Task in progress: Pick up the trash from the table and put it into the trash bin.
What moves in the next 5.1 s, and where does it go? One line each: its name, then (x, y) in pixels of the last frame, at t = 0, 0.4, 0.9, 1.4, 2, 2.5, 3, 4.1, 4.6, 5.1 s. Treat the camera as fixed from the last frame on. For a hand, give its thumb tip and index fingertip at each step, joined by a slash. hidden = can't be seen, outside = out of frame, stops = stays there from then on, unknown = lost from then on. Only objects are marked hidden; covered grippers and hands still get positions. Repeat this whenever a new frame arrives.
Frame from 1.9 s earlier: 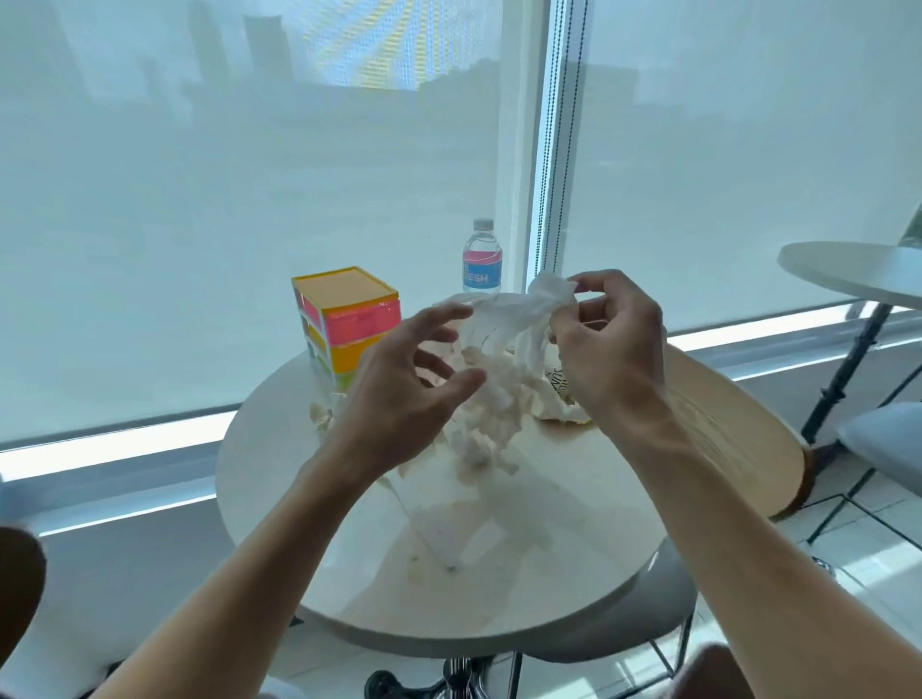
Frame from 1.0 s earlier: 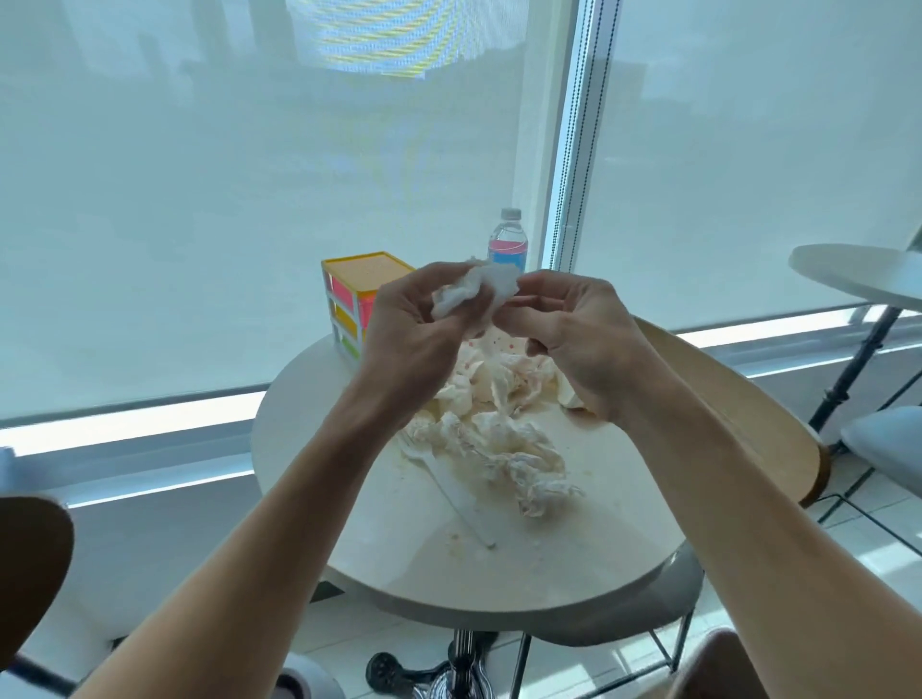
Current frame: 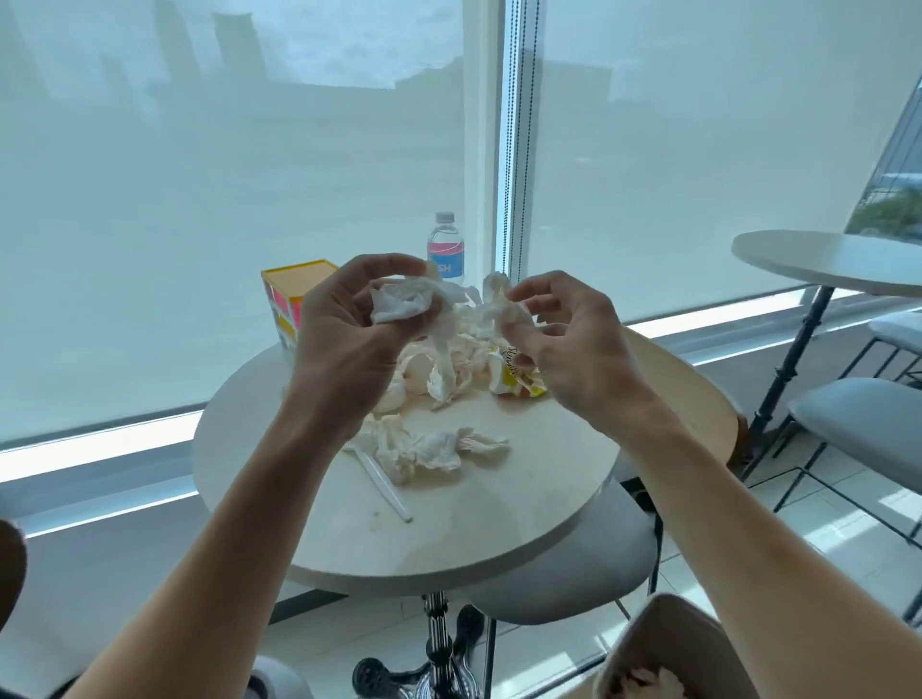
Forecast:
large crumpled white tissue: (415, 300) (515, 332) (630, 447) (681, 620) outside stops
small white tissue wad: (498, 304) (652, 410) (750, 632) outside hidden hidden hidden hidden hidden hidden
crumpled stained tissue: (396, 447) (396, 447) (396, 447) (396, 447) (396, 447) (370, 439) (398, 438) (728, 521) (780, 693) hidden
crumpled white tissue piece: (454, 447) (454, 447) (454, 447) (454, 447) (438, 442) (427, 439) (448, 403) (721, 594) hidden hidden
left hand: (446, 306)/(431, 272) (622, 356)/(598, 314) (786, 519)/(772, 483) (803, 692)/(783, 610) (570, 479)/(565, 468) (385, 449)/(375, 409) (417, 454)/(403, 421) (762, 554)/(748, 536) (792, 671)/(783, 633) (664, 513)/(672, 498)
right hand: (495, 305)/(504, 298) (619, 398)/(628, 390) (738, 617)/(729, 569) (815, 556)/(809, 538) (568, 469)/(557, 453) (444, 438)/(444, 432) (479, 412)/(468, 420) (745, 606)/(751, 616) (790, 586)/(793, 595) (654, 447)/(656, 459)

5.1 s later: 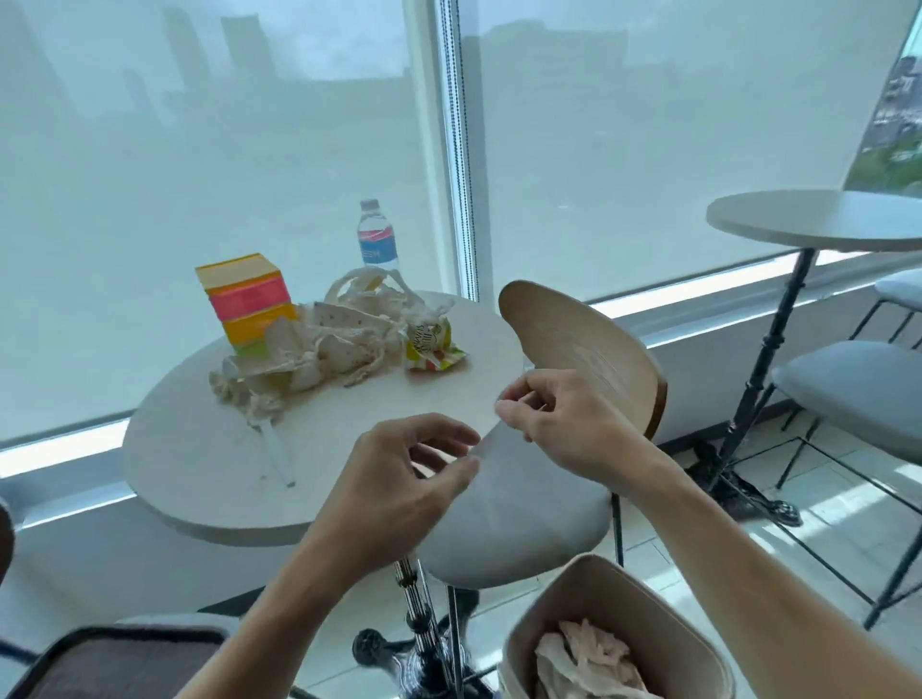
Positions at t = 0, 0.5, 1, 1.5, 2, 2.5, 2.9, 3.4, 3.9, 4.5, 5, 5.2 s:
small yellow printed cup: (428, 340) (422, 338) (343, 292) (274, 294) (277, 301) (303, 314) (309, 316) (390, 347) (515, 451) (595, 629) outside outside
long twisted white tissue: hidden hidden hidden (400, 342) (393, 329) (418, 305) (454, 296) (567, 391) (607, 550) (593, 690) (593, 690) hidden
crumpled white tissue ball: hidden hidden hidden hidden hidden hidden (346, 425) (346, 425) (346, 425) (346, 425) (364, 432) (371, 435)
left hand: (478, 458)/(485, 445) (324, 366)/(327, 358) (328, 333)/(319, 276) (272, 320)/(264, 272) (274, 329)/(263, 276) (314, 348)/(290, 289) (339, 360)/(301, 288) (430, 412)/(409, 328) (595, 556)/(564, 455) (637, 662)/(602, 535) (409, 454)/(412, 422) (314, 418)/(315, 392)
right hand: (495, 402)/(498, 414) (386, 353)/(421, 337) (324, 278)/(333, 307) (351, 328)/(343, 308) (383, 300)/(365, 294) (421, 281)/(418, 267) (485, 263)/(482, 245) (624, 311)/(625, 295) (653, 516)/(638, 512) (642, 497)/(622, 496) (423, 419)/(410, 412) (330, 457)/(342, 406)

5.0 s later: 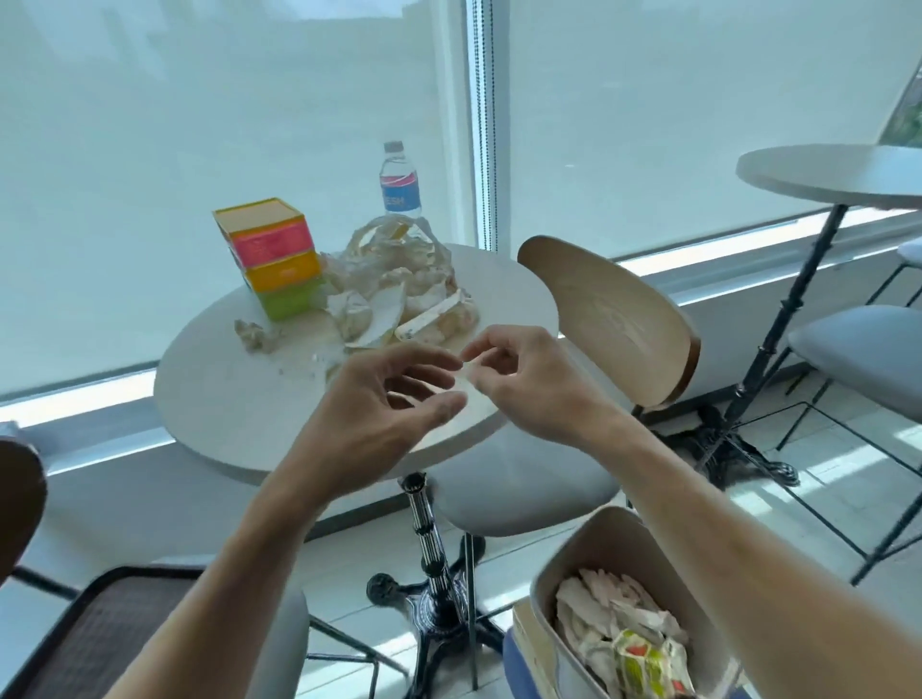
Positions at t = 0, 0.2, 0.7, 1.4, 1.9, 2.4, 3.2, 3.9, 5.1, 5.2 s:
crumpled white tissue ball: (399, 384) (406, 387) (312, 334) (270, 341) (328, 347) (455, 371) (645, 577) hidden hidden hidden
white plastic spoon: (319, 409) (319, 409) (319, 409) (323, 370) (427, 375) (594, 434) (650, 650) stops
polka-dot paper piece: (432, 316) (432, 316) (432, 316) (432, 316) (432, 316) (432, 316) (432, 316) (432, 316) (290, 276) (285, 276)
plain white paper piece: (380, 317) (380, 317) (380, 317) (380, 317) (380, 317) (380, 317) (380, 317) (380, 317) (361, 346) (360, 347)
left hand: (466, 400)/(469, 368) (363, 363)/(364, 337) (288, 353)/(280, 304) (252, 344)/(243, 322) (323, 354)/(316, 329) (477, 390)/(471, 358) (642, 550)/(648, 483) (411, 365)/(417, 340) (279, 304)/(268, 275) (275, 304)/(263, 272)
right hand: (472, 367)/(458, 361) (375, 404)/(383, 355) (270, 311)/(293, 328) (313, 374)/(336, 372) (406, 351)/(418, 370) (591, 405)/(604, 428) (678, 470)/(689, 493) (461, 332)/(477, 288) (369, 318)/(371, 298) (364, 322)/(373, 302)

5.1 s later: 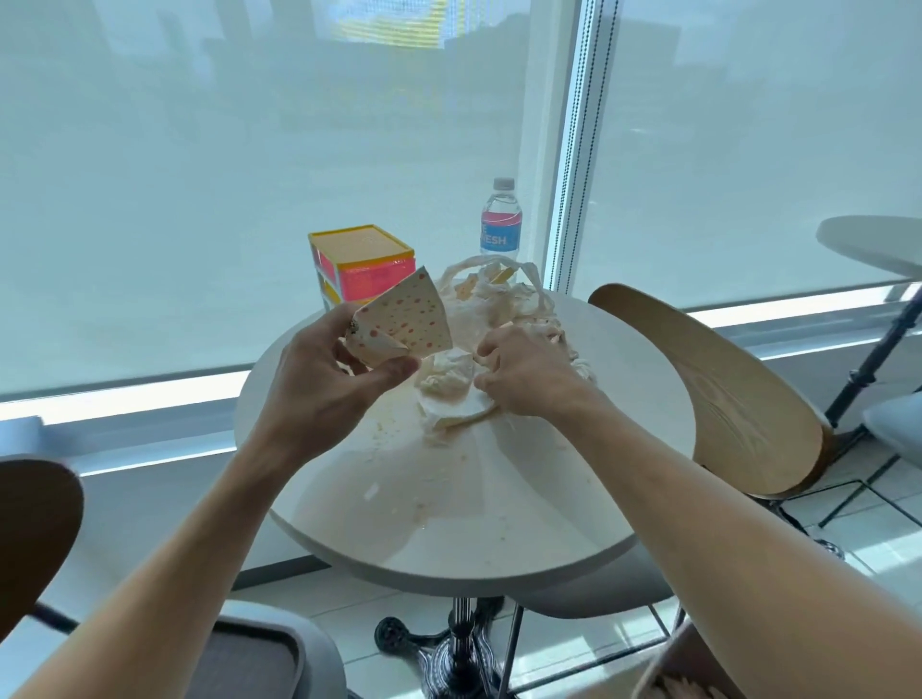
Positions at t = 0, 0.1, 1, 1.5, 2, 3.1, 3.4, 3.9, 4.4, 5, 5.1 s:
polka-dot paper piece: (402, 320) (397, 319) (431, 317) (578, 376) (702, 482) outside stops
plain white paper piece: (464, 404) (461, 403) (537, 323) (714, 412) (770, 620) outside stops
thin white tissue scrap: hidden hidden (492, 414) (492, 414) (492, 414) (492, 414) (492, 410) (493, 405) (505, 379) (640, 461) (686, 504)
small white tissue wad: hidden hidden hidden hidden (568, 379) (568, 379) (568, 379) (534, 367) (562, 348) (670, 408) (697, 440)
left hand: (414, 363)/(400, 325) (411, 362)/(397, 322) (455, 374)/(436, 331) (671, 465)/(647, 412) outside/(847, 558) (738, 529)/(706, 503) (554, 432)/(536, 396) (491, 404)/(497, 405) (503, 380)/(506, 389) (692, 462)/(702, 459) (753, 500)/(761, 493)
right hand: (482, 376)/(479, 350) (474, 378)/(479, 354) (575, 300)/(574, 299) (796, 403)/(802, 401) (874, 617)/(881, 616) (718, 459)/(714, 458) (609, 406)/(603, 379) (539, 372)/(541, 337) (580, 345)/(562, 343) (739, 421)/(732, 424) (768, 459)/(766, 468)

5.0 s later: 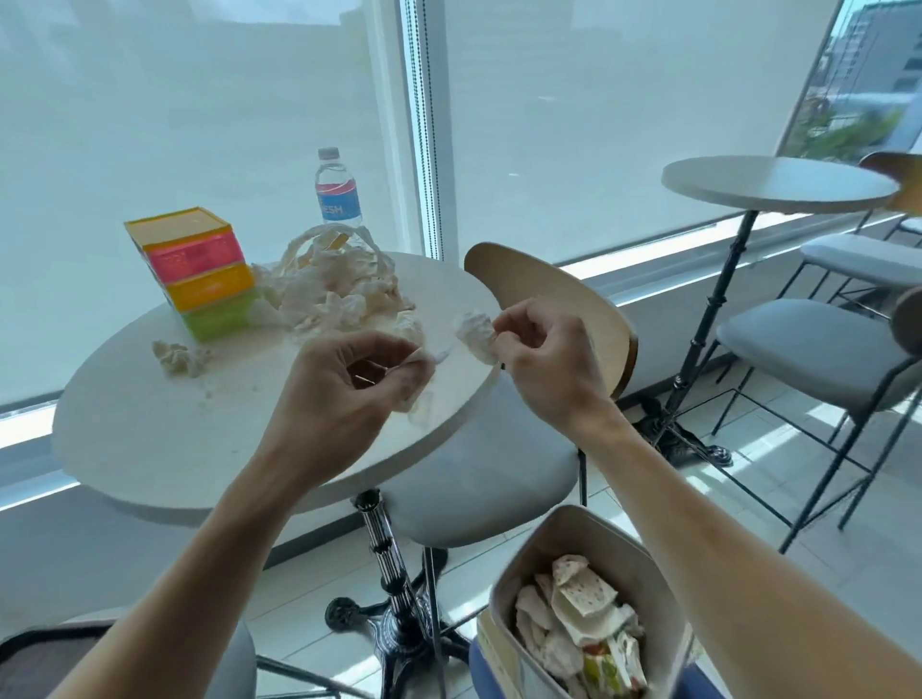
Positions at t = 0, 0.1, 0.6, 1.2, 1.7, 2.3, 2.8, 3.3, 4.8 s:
thin white tissue scrap: (422, 378) (460, 406) (571, 479) (590, 655) (590, 655) hidden hidden hidden hidden
small white tissue wad: (477, 336) (507, 360) (586, 523) (630, 615) (630, 615) (630, 615) (630, 615) (630, 615) hidden
small crumpled tissue: (405, 327) (405, 327) (405, 327) (405, 327) (405, 327) (407, 329) (388, 314) (442, 342) hidden
crumpled stained napkin: (343, 310) (343, 310) (343, 310) (343, 310) (343, 310) (343, 310) (338, 306) (369, 301) (635, 661)
left hand: (430, 364)/(435, 359) (469, 383)/(474, 376) (602, 467)/(609, 465) (611, 542)/(606, 527) (512, 397)/(512, 391) (315, 315)/(314, 306) (359, 313)/(346, 283) (389, 296)/(383, 289) (538, 458)/(529, 454)
right hand: (498, 330)/(490, 334) (525, 358)/(522, 365) (626, 516)/(619, 523) (647, 495)/(642, 501) (526, 395)/(514, 400) (394, 341)/(402, 307) (386, 307)/(376, 302) (458, 336)/(440, 332) (584, 451)/(562, 443)

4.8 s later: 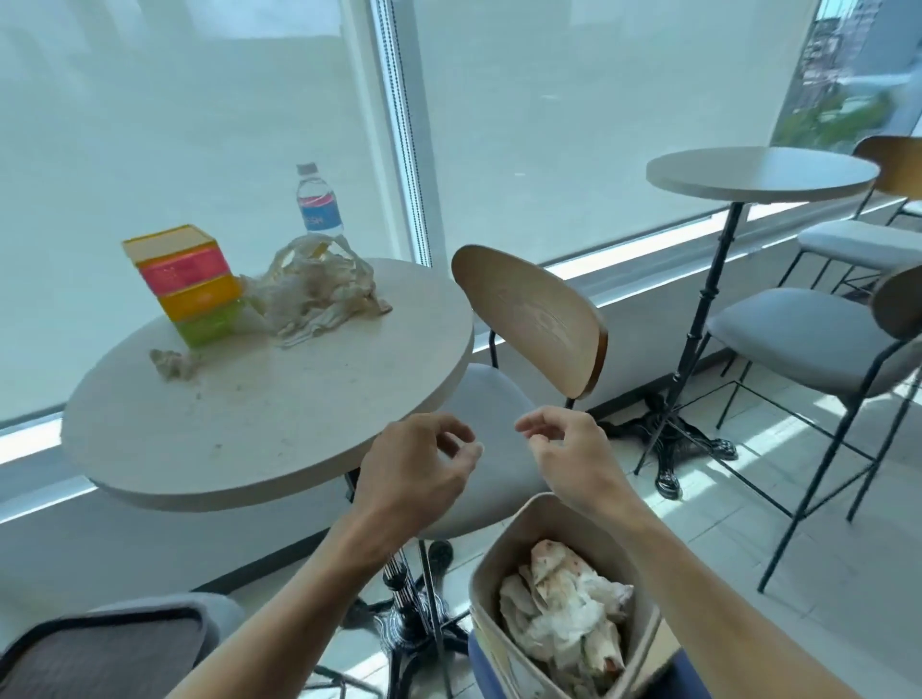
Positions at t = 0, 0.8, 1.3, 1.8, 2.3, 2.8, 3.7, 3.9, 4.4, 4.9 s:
small soiled tissue scrap: (174, 363) (173, 365) (193, 360) (186, 354) (215, 354) hidden hidden hidden hidden hidden
long ragged white tissue: (271, 300) (271, 300) (246, 308) (246, 297) (205, 280) (223, 258) (283, 246) (327, 242) (510, 346) (591, 491)
left hand: (483, 440)/(477, 436) (166, 354)/(158, 346) (169, 346)/(171, 348) (155, 344)/(161, 347) (189, 344)/(196, 346) (252, 330)/(225, 275) (318, 250)/(320, 261) (355, 231)/(357, 249) (494, 312)/(494, 321) (601, 458)/(593, 460)
right hand: (532, 432)/(510, 426) (245, 333)/(227, 335) (230, 327)/(240, 301) (233, 317)/(239, 328) (202, 240)/(200, 242) (199, 174)/(200, 170) (280, 105)/(281, 102) (359, 82)/(364, 77) (545, 305)/(545, 300) (599, 465)/(600, 468)

